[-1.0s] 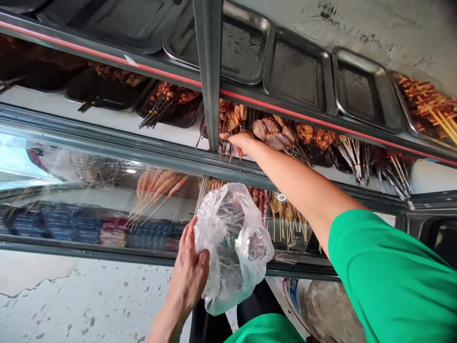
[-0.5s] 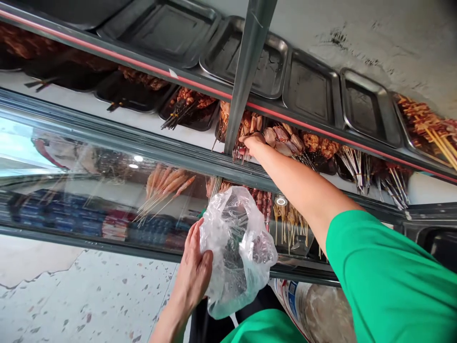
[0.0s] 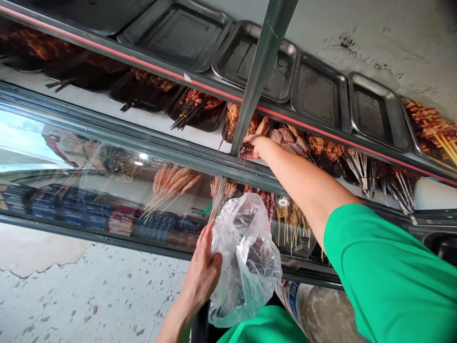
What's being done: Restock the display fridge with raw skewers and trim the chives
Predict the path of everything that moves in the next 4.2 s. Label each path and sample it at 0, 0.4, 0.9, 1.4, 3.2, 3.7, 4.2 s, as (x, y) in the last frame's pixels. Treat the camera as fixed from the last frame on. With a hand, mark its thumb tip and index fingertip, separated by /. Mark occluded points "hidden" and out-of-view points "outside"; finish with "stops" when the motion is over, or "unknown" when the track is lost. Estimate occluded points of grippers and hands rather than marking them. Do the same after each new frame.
clear plastic bag: (244, 259) (249, 259) (257, 261) (257, 260) (250, 196) (255, 196) (263, 196)
bunch of raw chicken wing skewers: (256, 131) (259, 132) (259, 131) (260, 126) (318, 150) (323, 152) (346, 169)
left hand: (214, 257)/(215, 223) (223, 250)/(220, 220) (230, 253)/(231, 222) (234, 249)/(234, 222) (258, 143)/(254, 124) unknown
right hand: (241, 141)/(241, 141) (249, 139)/(251, 142) (252, 139)/(249, 137) (251, 119)/(253, 130) (306, 150)/(315, 156) (320, 140)/(327, 152) (345, 186)/(345, 195)

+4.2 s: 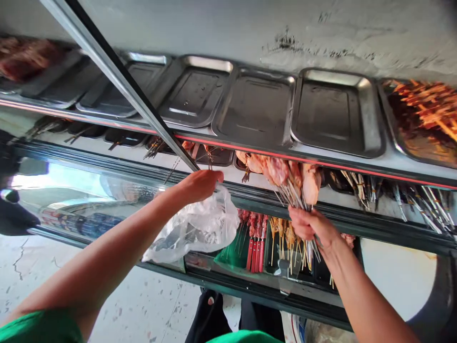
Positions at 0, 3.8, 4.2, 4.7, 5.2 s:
clear plastic bag: (200, 224) (145, 308) (2, 300) hidden hidden
bunch of raw chicken wing skewers: (294, 189) (212, 252) outside hidden outside
right hand: (291, 210)/(300, 218) outside unknown

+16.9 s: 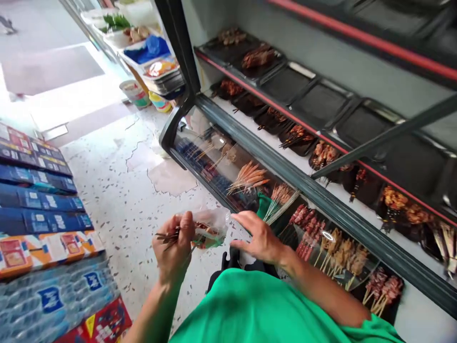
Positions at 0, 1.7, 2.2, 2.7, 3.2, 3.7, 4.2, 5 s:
clear plastic bag: (209, 229) outside hidden hidden hidden hidden hidden outside
right hand: (235, 239)/(234, 214) outside unknown

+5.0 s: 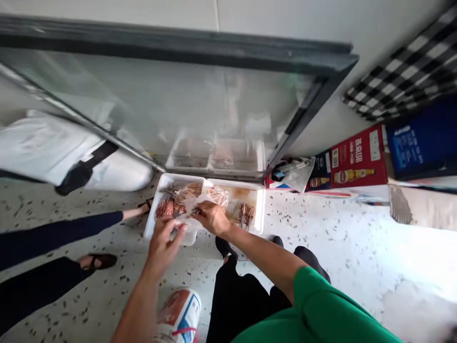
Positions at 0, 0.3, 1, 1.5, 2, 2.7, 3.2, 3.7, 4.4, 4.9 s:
clear plastic bag: (190, 205) (176, 188) (175, 191) (184, 215) (191, 219) (192, 214) stops
bunch of raw chicken wing skewers: (191, 202) (186, 188) (177, 197) (183, 220) (190, 225) (195, 217) stops
left hand: (187, 227)/(184, 227) (152, 194)/(151, 195) (155, 198)/(154, 198) (171, 223)/(171, 225) (181, 228)/(183, 228) (186, 221)/(187, 221) (194, 213)/(196, 212) (194, 219)/(192, 222) (191, 215)/(191, 215) (192, 219)/(193, 219)
right hand: (195, 214)/(198, 215) (190, 193)/(190, 192) (162, 221)/(162, 223) (170, 245)/(170, 244) (184, 249)/(183, 244) (191, 230)/(187, 227) unknown

